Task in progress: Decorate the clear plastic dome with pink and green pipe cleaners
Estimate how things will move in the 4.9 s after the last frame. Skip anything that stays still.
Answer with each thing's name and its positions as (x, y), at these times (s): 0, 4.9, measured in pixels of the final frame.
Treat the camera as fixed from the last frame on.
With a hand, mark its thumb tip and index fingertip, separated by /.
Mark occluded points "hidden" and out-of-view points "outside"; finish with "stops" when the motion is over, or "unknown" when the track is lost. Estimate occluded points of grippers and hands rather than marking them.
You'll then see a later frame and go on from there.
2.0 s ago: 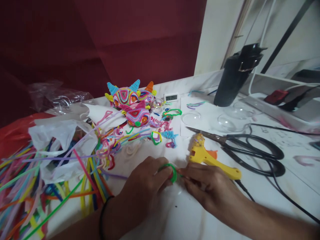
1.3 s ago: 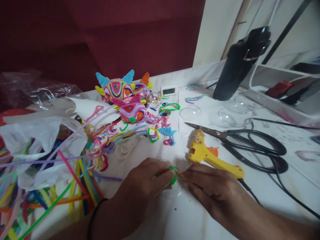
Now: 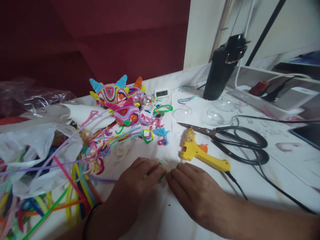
yellow hot glue gun: (197, 153) (191, 160)
green pipe cleaner: (162, 172) (157, 167)
left hand: (160, 177)/(168, 171) (149, 173)/(154, 167)
right hand: (174, 183)/(166, 183) (201, 163)/(199, 154)

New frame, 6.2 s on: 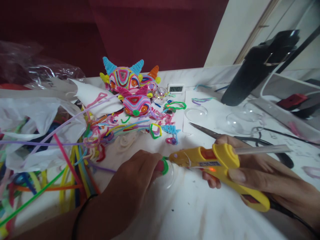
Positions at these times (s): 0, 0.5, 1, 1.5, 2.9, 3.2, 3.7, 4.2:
yellow hot glue gun: hidden (226, 171) (242, 155) (205, 154) (211, 158) stops
left hand: (155, 171)/(164, 166) (155, 171)/(163, 165) (154, 171)/(162, 167) (154, 170)/(163, 167) (160, 169)/(169, 166) (158, 169)/(168, 166) (163, 170)/(168, 168) (160, 171)/(170, 170)

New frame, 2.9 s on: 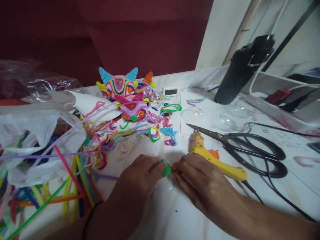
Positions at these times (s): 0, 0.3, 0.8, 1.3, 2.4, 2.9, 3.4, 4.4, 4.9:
clear plastic dome with pink coil: (167, 175) (167, 175) (166, 175) (165, 173) (169, 183) (170, 181) stops
green pipe cleaner: (167, 169) (167, 169) (166, 169) (164, 162) (169, 176) (170, 176) (171, 177) (172, 175) (172, 174)
left hand: (161, 171)/(169, 168) (159, 172)/(169, 168) (163, 171)/(169, 170) (160, 173)/(171, 171) (158, 182)/(174, 169) (157, 183)/(175, 174) unknown
right hand: (176, 172)/(172, 177) (176, 175)/(171, 178) (178, 181)/(170, 182) (174, 188)/(165, 180) (180, 176)/(176, 179) (184, 181)/(173, 178) (184, 179)/(175, 181) (188, 198)/(178, 195) (185, 189)/(177, 187)

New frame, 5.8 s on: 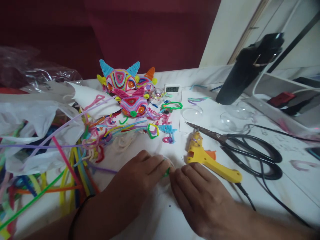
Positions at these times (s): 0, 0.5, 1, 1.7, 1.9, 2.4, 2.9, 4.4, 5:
yellow hot glue gun: (204, 157) (204, 157) (204, 157) (195, 153) (201, 153) (223, 162) (221, 168) (220, 165) (215, 162)
clear plastic dome with pink coil: (166, 175) (167, 173) (165, 176) (162, 174) (162, 174) (161, 170) stops
green pipe cleaner: (167, 171) (165, 161) (165, 171) (161, 167) (159, 160) stops
left hand: (161, 170)/(171, 172) (161, 172)/(171, 177) (149, 177)/(169, 169) (148, 173)/(168, 163) (148, 173)/(169, 167) (148, 173)/(163, 173) (155, 173)/(163, 172) (158, 172)/(166, 171) (158, 172)/(165, 172)
right hand: (178, 191)/(170, 185) (178, 196)/(168, 187) (192, 158)/(189, 161) (203, 159)/(195, 145) (204, 158)/(206, 151) (218, 162)/(222, 156) (229, 176)/(211, 155) (224, 170)/(213, 150) (218, 164)/(210, 147)

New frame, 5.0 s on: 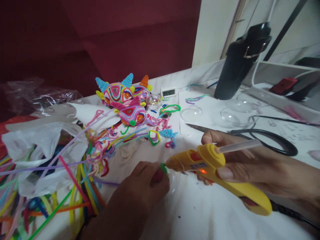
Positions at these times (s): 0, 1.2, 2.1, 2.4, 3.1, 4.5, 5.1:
yellow hot glue gun: (214, 167) (214, 171) (208, 166) (207, 166) (194, 154) stops
clear plastic dome with pink coil: (165, 178) (165, 178) (166, 178) (165, 178) (165, 178) (166, 178) (164, 185)
green pipe cleaner: (163, 168) (163, 168) (164, 168) (164, 168) (165, 168) (164, 169) (164, 177)
left hand: (160, 182)/(168, 181) (161, 183)/(168, 181) (157, 185)/(167, 182) (158, 183)/(168, 181) (159, 179)/(169, 177) (164, 187)/(168, 177) (157, 190)/(169, 181)

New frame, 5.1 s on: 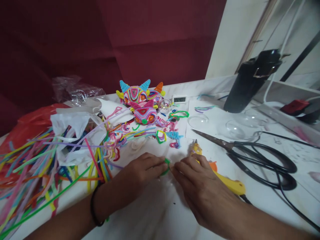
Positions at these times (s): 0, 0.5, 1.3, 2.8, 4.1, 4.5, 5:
clear plastic dome with pink coil: (166, 173) (170, 177) (170, 176) (172, 176) hidden hidden hidden
green pipe cleaner: (166, 167) (171, 175) (170, 175) (172, 176) hidden hidden hidden
left hand: (160, 175)/(171, 170) (168, 180)/(176, 170) (166, 179)/(175, 170) (164, 179)/(175, 171) (174, 176)/(178, 166) (174, 178)/(174, 163) (169, 173)/(175, 163)
right hand: (182, 185)/(171, 182) (186, 184)/(176, 186) (182, 182)/(174, 182) (183, 184)/(175, 183) (171, 178)/(178, 183) (173, 174)/(181, 183) (175, 171)/(173, 177)

